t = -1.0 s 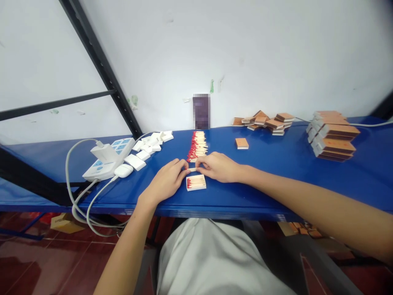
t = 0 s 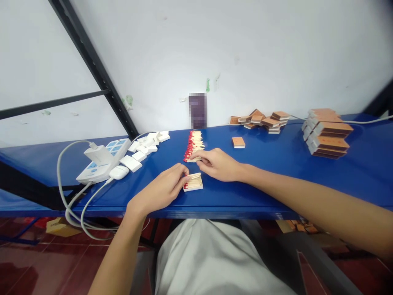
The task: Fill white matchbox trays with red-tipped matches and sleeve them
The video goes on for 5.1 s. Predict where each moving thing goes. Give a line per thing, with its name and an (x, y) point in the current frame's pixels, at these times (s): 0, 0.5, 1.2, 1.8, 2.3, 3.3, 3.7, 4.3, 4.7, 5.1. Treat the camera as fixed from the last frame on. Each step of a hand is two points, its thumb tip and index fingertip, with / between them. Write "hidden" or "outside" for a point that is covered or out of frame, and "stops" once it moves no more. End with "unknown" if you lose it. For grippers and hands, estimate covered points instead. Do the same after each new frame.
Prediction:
orange matchbox sleeve: (238, 142) (238, 142) (238, 142) (221, 160) (204, 178) (198, 176) (199, 180) (345, 133) (332, 136) (332, 133)
white matchbox tray: hidden hidden hidden hidden hidden hidden hidden (144, 157) (146, 162) (145, 169)
left hand: (189, 175)/(187, 182) (190, 177)/(187, 184) (190, 185)/(190, 175) (194, 183)/(190, 178) (193, 181)/(188, 177) (192, 184)/(192, 161) (192, 177)/(192, 164) (152, 164)/(153, 159) (154, 166)/(155, 161) (151, 167)/(153, 164)
right hand: (200, 164)/(190, 161) (199, 175)/(205, 179) (197, 170)/(203, 175) (222, 155)/(224, 151) (202, 182)/(192, 172) (195, 185)/(187, 174) (193, 187)/(189, 180) (333, 137)/(331, 130) (333, 146)/(322, 143) (314, 140)/(299, 134)

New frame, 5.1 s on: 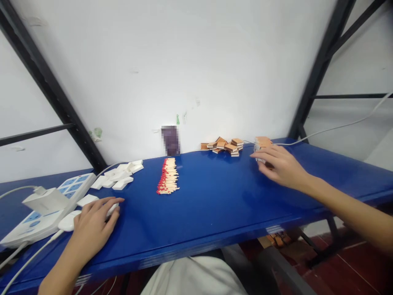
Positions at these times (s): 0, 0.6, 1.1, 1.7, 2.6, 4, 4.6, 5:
white matchbox tray: (112, 210) (121, 214) (140, 221) (142, 222) (139, 223) (161, 215) (165, 214) (165, 214)
orange matchbox sleeve: hidden hidden hidden (204, 150) (199, 172) stops
left hand: (118, 207)/(123, 201) (128, 217)/(135, 208) (142, 218)/(150, 212) (141, 217)/(147, 212) (144, 225)/(149, 214) (163, 220)/(165, 208) (152, 186)/(158, 185) (156, 184)/(161, 184)
right hand: (258, 164)/(248, 159) (207, 148)/(205, 141) (206, 148)/(205, 143) (207, 152)/(206, 151) (196, 175)/(192, 165) (178, 190)/(180, 191) (177, 197)/(179, 199) (177, 198)/(179, 200)

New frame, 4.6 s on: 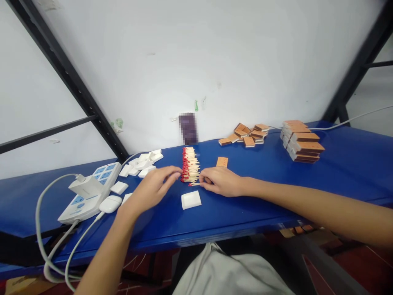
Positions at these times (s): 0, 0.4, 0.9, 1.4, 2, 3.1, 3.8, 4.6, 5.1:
white matchbox tray: (191, 200) (191, 200) (191, 200) (191, 200) (191, 200) (191, 200) (192, 201) (198, 205) (198, 205)
left hand: (180, 174)/(184, 173) (182, 172)/(187, 172) (182, 180)/(175, 186) (185, 180)/(184, 184) (185, 184)/(184, 185) (183, 187)/(185, 187) (181, 183)/(182, 184) stops
right hand: (202, 184)/(204, 186) (202, 186)/(204, 188) (203, 187)/(203, 187) (202, 186)/(200, 188) (202, 187)/(194, 186) (204, 186)/(201, 188) (201, 198)/(194, 195) (208, 215)/(201, 199) (203, 187)/(194, 186)

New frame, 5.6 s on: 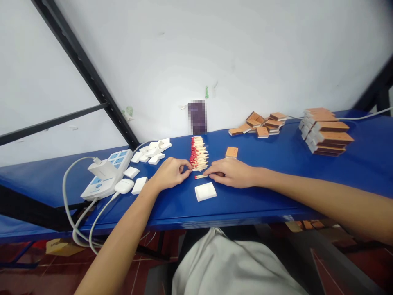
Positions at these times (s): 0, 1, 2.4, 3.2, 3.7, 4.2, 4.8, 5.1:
right hand: (212, 177)/(203, 177) (213, 175)/(198, 171) (214, 174)/(200, 175) stops

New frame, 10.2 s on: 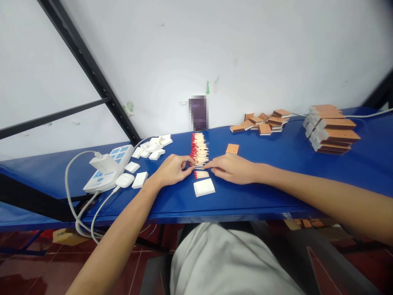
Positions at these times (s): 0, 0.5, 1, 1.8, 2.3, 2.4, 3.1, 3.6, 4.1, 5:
left hand: (192, 168)/(194, 167) (192, 169)/(194, 172) (200, 174)/(197, 173) (200, 175)/(196, 174) (201, 172)/(197, 174) stops
right hand: (213, 171)/(203, 169) (214, 171)/(202, 169) (210, 173)/(205, 173) (204, 173)/(209, 174) (205, 172)/(207, 174) (205, 171)/(207, 173) (207, 171)/(209, 171) (207, 170)/(211, 172) (206, 170)/(209, 171) (208, 171)/(211, 168)

